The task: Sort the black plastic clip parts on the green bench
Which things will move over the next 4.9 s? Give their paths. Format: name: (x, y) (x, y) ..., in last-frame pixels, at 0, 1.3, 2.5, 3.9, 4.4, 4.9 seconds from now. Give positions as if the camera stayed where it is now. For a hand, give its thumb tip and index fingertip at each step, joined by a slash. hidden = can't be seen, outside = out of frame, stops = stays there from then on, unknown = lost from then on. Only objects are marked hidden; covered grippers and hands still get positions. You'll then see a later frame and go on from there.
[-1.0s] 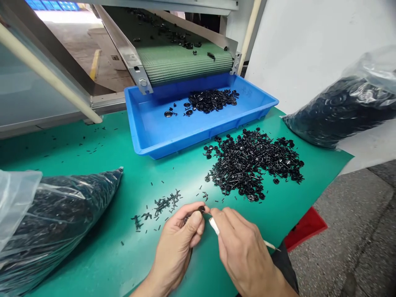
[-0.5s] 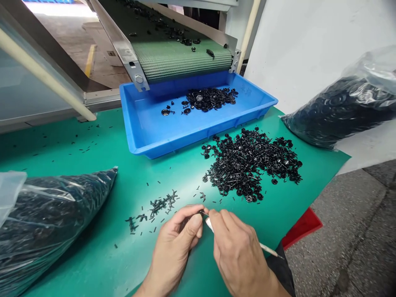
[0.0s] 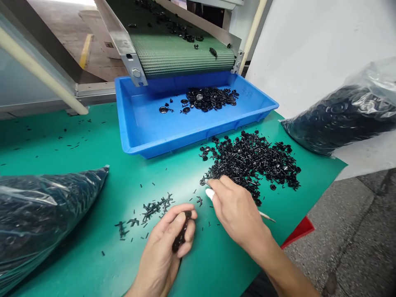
craft knife with cream handle: (264, 215) (265, 270) (272, 226) (272, 252) (271, 236) (269, 224)
handful of black plastic clips: (181, 236) (178, 230) (179, 238) (184, 233) (188, 232) (182, 239)
left hand: (185, 211)/(192, 210) (194, 219)/(197, 218) (188, 206)/(192, 230) (203, 226)/(204, 219) (204, 224)/(205, 219) (189, 211)/(198, 222)
right hand: (216, 192)/(210, 195) (213, 233)/(201, 218) (235, 197)/(226, 200) (225, 235)/(209, 222) (222, 228)/(212, 240) (225, 196)/(217, 193)

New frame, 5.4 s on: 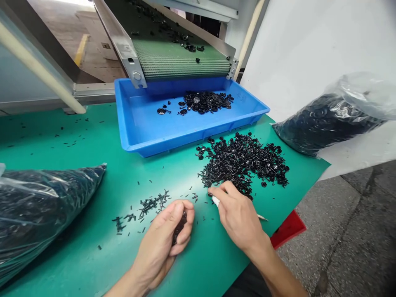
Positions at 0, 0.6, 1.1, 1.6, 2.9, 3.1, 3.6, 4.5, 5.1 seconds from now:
craft knife with cream handle: (260, 217) (257, 217) (262, 218) hidden (262, 234) (261, 236) (260, 243) (264, 238) (267, 235)
round black plastic clip: hidden hidden hidden hidden hidden hidden hidden (216, 207) (204, 210)
left hand: (185, 201)/(191, 213) (7, 191)/(45, 214) unknown
right hand: (221, 197)/(208, 193) (213, 196)/(209, 200) (224, 195)/(214, 199) (220, 206)/(212, 208) (225, 218)/(210, 210) (222, 217)/(208, 209) (221, 220)/(207, 215) (229, 209)/(218, 211) (226, 221)/(212, 213)

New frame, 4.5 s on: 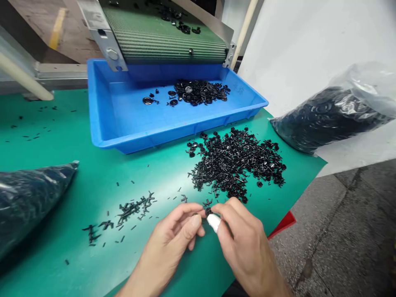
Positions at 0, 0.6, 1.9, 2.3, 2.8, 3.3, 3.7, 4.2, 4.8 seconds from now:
craft knife with cream handle: (261, 251) (264, 247) hidden hidden hidden (264, 258) (265, 267) hidden hidden
round black plastic clip: (208, 212) (194, 217) hidden hidden hidden hidden hidden hidden hidden
round black plastic clip: hidden hidden (228, 207) (211, 218) (197, 218) (198, 216) (198, 215) (200, 215) hidden
left hand: (204, 215)/(206, 213) (197, 220)/(196, 214) (196, 215)/(200, 223) (202, 219)/(209, 216) (195, 213)/(202, 214) (195, 213)/(202, 211) (199, 219)/(198, 211) (201, 219)/(200, 214) (191, 203)/(196, 213)
right hand: (222, 215)/(210, 217) (219, 230)/(203, 220) (243, 214)/(229, 209) (227, 221)/(206, 214) (225, 231)/(200, 214) (219, 228)/(204, 214) (215, 228)/(203, 212) (217, 228)/(207, 238) (248, 207)/(234, 201)

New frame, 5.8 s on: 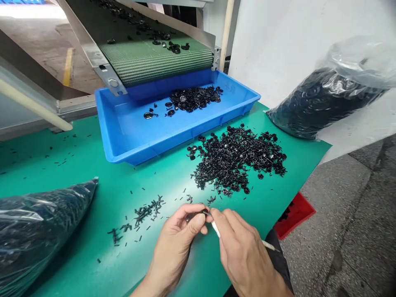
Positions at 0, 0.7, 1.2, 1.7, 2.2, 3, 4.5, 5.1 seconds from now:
craft knife with cream handle: (268, 245) hidden hidden hidden (272, 235) hidden hidden (275, 245)
small bunch of black plastic clips: hidden hidden hidden hidden (194, 221) hidden hidden (187, 219)
round black plastic clip: hidden hidden (220, 215) (205, 216) (206, 216) (209, 216) hidden hidden
round black plastic clip: hidden hidden hidden hidden hidden hidden (233, 199) (202, 215)
left hand: (204, 213)/(205, 208) (204, 207)/(203, 204) (208, 213)/(214, 216) (208, 219)/(210, 212) (209, 219)/(211, 213) (210, 221)/(214, 216) (207, 210)/(210, 220) (202, 214)/(203, 213)
right hand: (223, 223)/(210, 213) (255, 202)/(241, 195) (234, 219)/(222, 216) (225, 221)/(209, 218) (227, 224)/(213, 213) (229, 231)/(218, 230) (239, 203)/(232, 200) (228, 225)/(212, 216)

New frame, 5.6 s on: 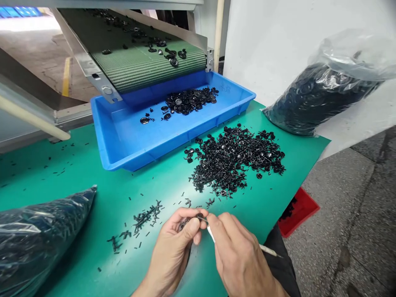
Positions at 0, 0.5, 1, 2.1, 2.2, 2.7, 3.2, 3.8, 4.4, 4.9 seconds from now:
craft knife with cream handle: (267, 250) (265, 245) hidden hidden hidden (275, 219) (273, 220) (269, 229) (265, 240) (265, 243)
left hand: (200, 218)/(199, 215) (202, 217)/(198, 216) (206, 218)/(205, 216) (203, 216)/(203, 217) (201, 213)/(203, 211) (203, 213)/(204, 214) (200, 209)/(206, 209) (198, 211)/(202, 206) (199, 214)/(202, 209) (202, 217)/(202, 213)
right hand: (215, 229)/(205, 220) (214, 223)/(205, 218) (224, 228)/(218, 241) (228, 222)/(220, 234) (235, 213)/(227, 221) (234, 196)/(222, 194) (232, 199)/(219, 197) (228, 221)/(210, 207) (216, 224)/(206, 218) (218, 224)/(206, 221)

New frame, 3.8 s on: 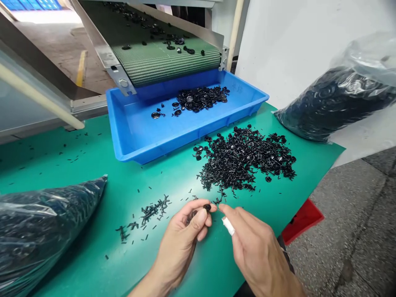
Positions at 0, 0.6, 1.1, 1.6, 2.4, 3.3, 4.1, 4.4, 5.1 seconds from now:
craft knife with cream handle: (280, 233) (276, 245) (276, 248) (286, 263) hidden hidden hidden hidden hidden
round black plastic clip: (207, 207) (207, 211) (206, 214) (212, 216) hidden hidden hidden hidden hidden
round black plastic clip: hidden hidden hidden hidden hidden (218, 215) (208, 208) (211, 216) (213, 217)
left hand: (207, 209)/(210, 204) (207, 212)/(210, 207) (210, 215)/(210, 211) (213, 219)/(214, 217) (201, 207)/(205, 214) (213, 212)/(218, 210) (207, 210)/(211, 206) (211, 217)/(207, 215) (210, 215)/(215, 206)
right hand: (237, 221)/(219, 206) (225, 223)/(214, 216) (227, 223)/(214, 220) (235, 232)/(218, 224) (256, 194)/(246, 189) (232, 218)/(223, 221) (238, 222)/(217, 211) (224, 220)/(205, 213) (232, 225)/(206, 209)

